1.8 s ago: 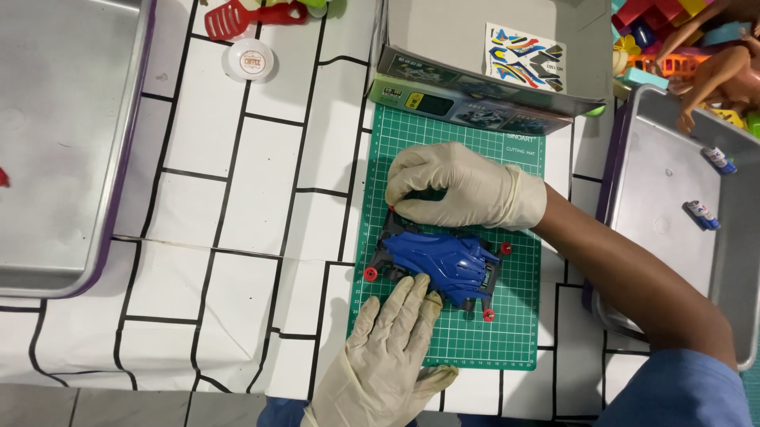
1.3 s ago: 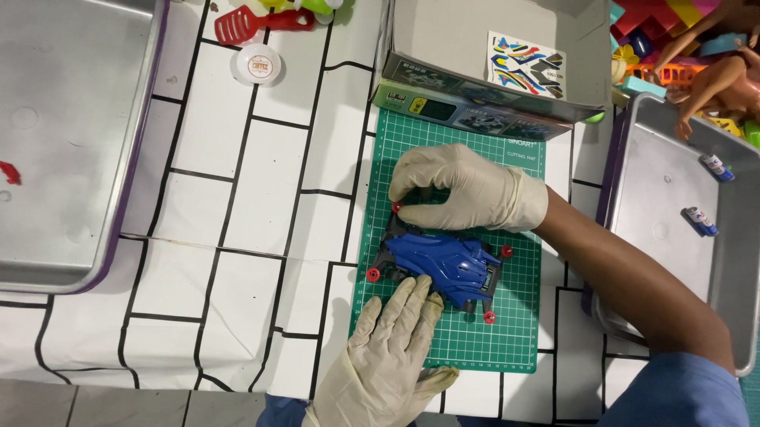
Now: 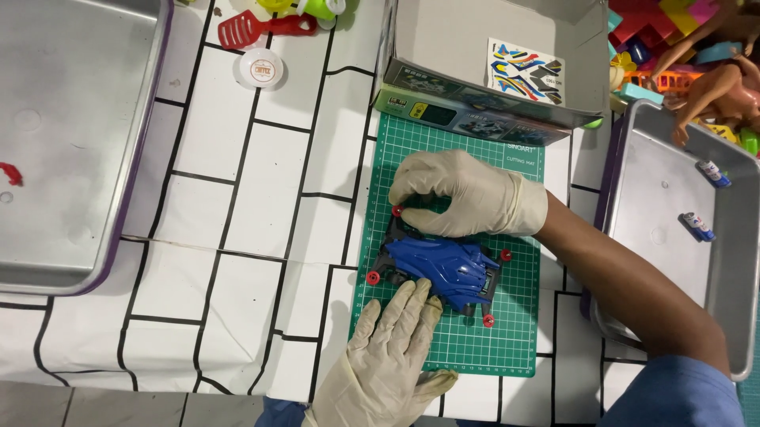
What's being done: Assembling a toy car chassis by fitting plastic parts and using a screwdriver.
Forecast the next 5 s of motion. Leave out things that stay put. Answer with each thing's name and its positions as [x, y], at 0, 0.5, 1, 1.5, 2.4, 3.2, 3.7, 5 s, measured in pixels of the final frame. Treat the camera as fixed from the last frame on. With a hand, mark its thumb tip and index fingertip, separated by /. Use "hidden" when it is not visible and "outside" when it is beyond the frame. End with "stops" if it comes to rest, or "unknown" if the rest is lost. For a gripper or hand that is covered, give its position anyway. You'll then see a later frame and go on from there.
left hand: [456, 377]/[436, 300] [454, 377]/[435, 301] [457, 378]/[434, 299] [451, 377]/[431, 297] [444, 366]/[433, 303] [440, 365]/[429, 301] [456, 374]/[433, 305] [478, 395]/[462, 304]
right hand: [401, 211]/[393, 205] [399, 209]/[397, 212] [397, 210]/[401, 211] [501, 214]/[490, 191] [723, 181]/[697, 171] [705, 232]/[696, 222] [716, 209]/[710, 198] [366, 280]/[363, 282]

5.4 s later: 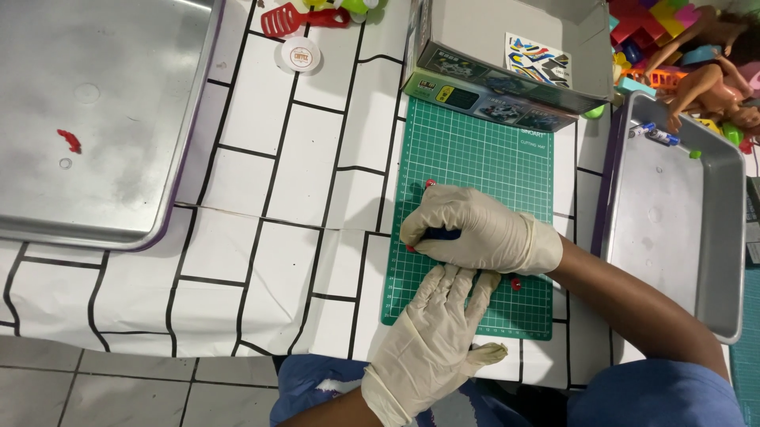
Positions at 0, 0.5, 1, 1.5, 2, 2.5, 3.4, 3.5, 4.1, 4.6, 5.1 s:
blue toy car: [449, 235] [449, 235] [449, 235] [449, 235] [449, 235] [449, 235] [449, 235] [449, 235] [449, 235] [470, 228] [455, 235]
blue screwdriver: [622, 190] [622, 190] [622, 190] [622, 190] [622, 190] [622, 190] [622, 190] [622, 190] [628, 180] [688, 155] [593, 172]
left hand: [510, 350]/[493, 269] [509, 350]/[492, 270] [510, 350]/[491, 270] [511, 349]/[491, 271] [512, 348]/[488, 273] [511, 347]/[481, 279] [442, 224]/[455, 177] [409, 197]/[411, 160] [458, 235]/[475, 170] [488, 271]/[502, 199] [475, 273]/[505, 210]
right hand: [410, 242]/[408, 246] [414, 240]/[405, 246] [413, 239]/[410, 247] [418, 240]/[410, 246] [416, 240]/[409, 247] [422, 242]/[410, 244] [632, 169]/[628, 162] [660, 171]/[654, 163] [614, 193]/[615, 160] [656, 161]/[684, 125] [569, 191]/[611, 150]

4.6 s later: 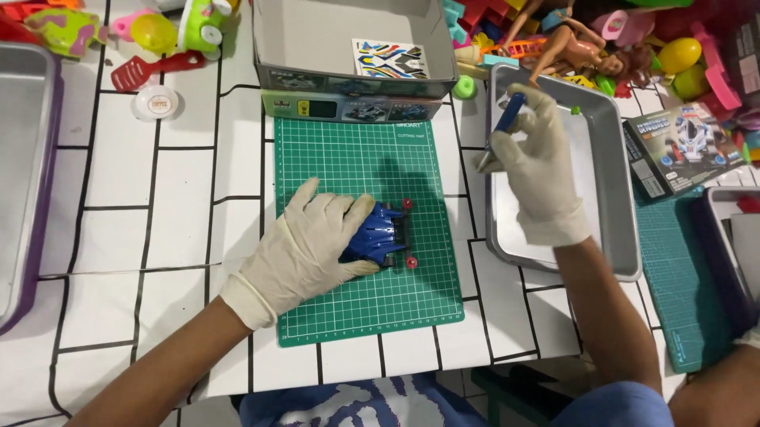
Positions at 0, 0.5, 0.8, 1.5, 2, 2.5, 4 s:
blue toy car: [366, 234] [350, 237] [353, 237] [354, 237] [355, 236] [354, 237] [353, 223]
blue screwdriver: [503, 123] [412, 146] [414, 144] [416, 146] [419, 146] [418, 151] [421, 202]
left hand: [381, 272]/[370, 201] [368, 278]/[372, 211] [367, 276]/[373, 209] [368, 278]/[375, 210] [368, 277]/[374, 209] [366, 274]/[376, 211] [365, 261]/[380, 202]
right hand: [493, 133]/[510, 94] [422, 179]/[448, 133] [422, 179]/[444, 136] [419, 181]/[438, 141] [428, 180]/[437, 141] [415, 181]/[432, 150] [429, 230]/[438, 191]

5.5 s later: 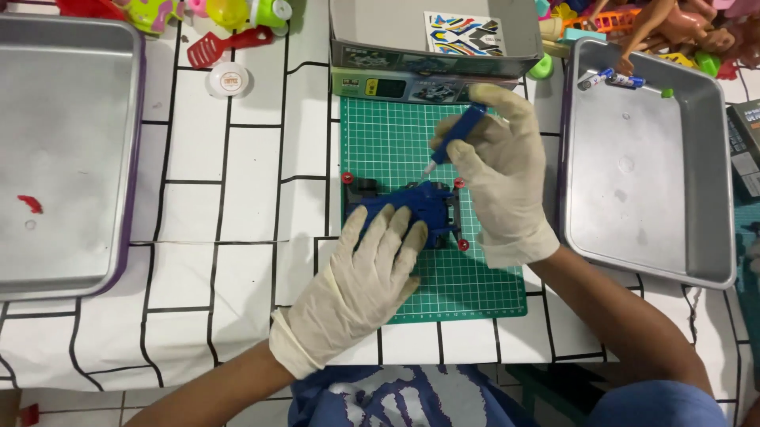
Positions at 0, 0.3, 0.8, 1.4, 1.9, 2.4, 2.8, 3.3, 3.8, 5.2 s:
blue toy car: [404, 211] [380, 209] stops
blue screwdriver: [455, 136] [357, 130] [340, 139] [343, 140] [344, 139] [345, 139] [349, 146] [337, 202] [339, 207] [349, 221]
left hand: [423, 277]/[422, 223] [447, 313]/[440, 256] [456, 301]/[430, 232] [458, 300]/[427, 233] [458, 301]/[428, 232] [458, 301]/[427, 233] [459, 300]/[426, 233] [458, 298]/[425, 239] [458, 296]/[426, 241] [457, 298]/[428, 244]
right hand: [451, 146]/[475, 101] [366, 134]/[371, 95] [354, 146]/[361, 111] [358, 146]/[359, 113] [359, 147]/[360, 115] [359, 145]/[358, 116] [348, 160]/[351, 121] [351, 204]/[335, 173] [352, 208]/[332, 182] [347, 235]/[338, 209]

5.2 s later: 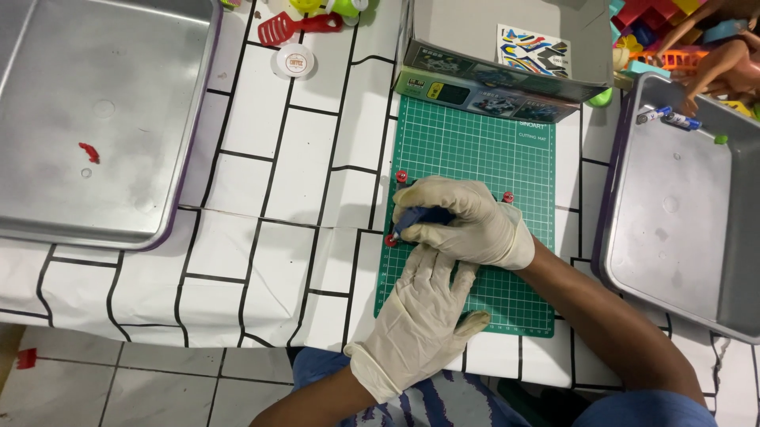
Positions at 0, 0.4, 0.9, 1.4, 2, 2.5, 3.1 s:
blue toy car: [437, 217] [437, 217] [437, 217] [437, 217] [445, 209] [527, 117] outside
blue screwdriver: [410, 219] [426, 206] [666, 164] [644, 217] stops
left hand: [493, 311]/[472, 253] [494, 314]/[474, 247] [497, 317]/[483, 245] [495, 316]/[492, 258] [409, 221]/[399, 215] [478, 104]/[460, 144] outside
right hand: [404, 232]/[402, 206] [426, 213]/[409, 165] [650, 162]/[675, 135] [656, 162]/[684, 151] [493, 208]/[494, 209] [592, 112]/[587, 114] [582, 22]/[581, 23]

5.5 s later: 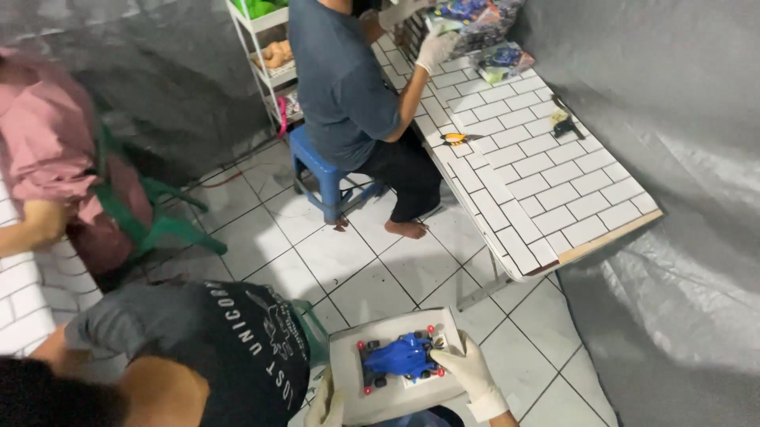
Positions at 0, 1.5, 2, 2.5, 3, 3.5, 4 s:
blue toy car: [398, 357] [516, 236] [507, 228] stops
open gray cardboard box: [395, 365] [516, 238] [515, 228] [511, 228] stops
left hand: [341, 384]/[332, 367] [492, 206]/[494, 204] [487, 196]/[486, 191] [475, 205]/[478, 200] [475, 203]/[478, 199] [465, 184]/[460, 186] [392, 219]/[380, 224]
right hand: [433, 353]/[438, 336] [539, 271]/[536, 274] [536, 263]/[538, 267] [540, 255]/[542, 259] [534, 268]/[535, 271] [550, 248]/[550, 253] [538, 203]/[550, 203]

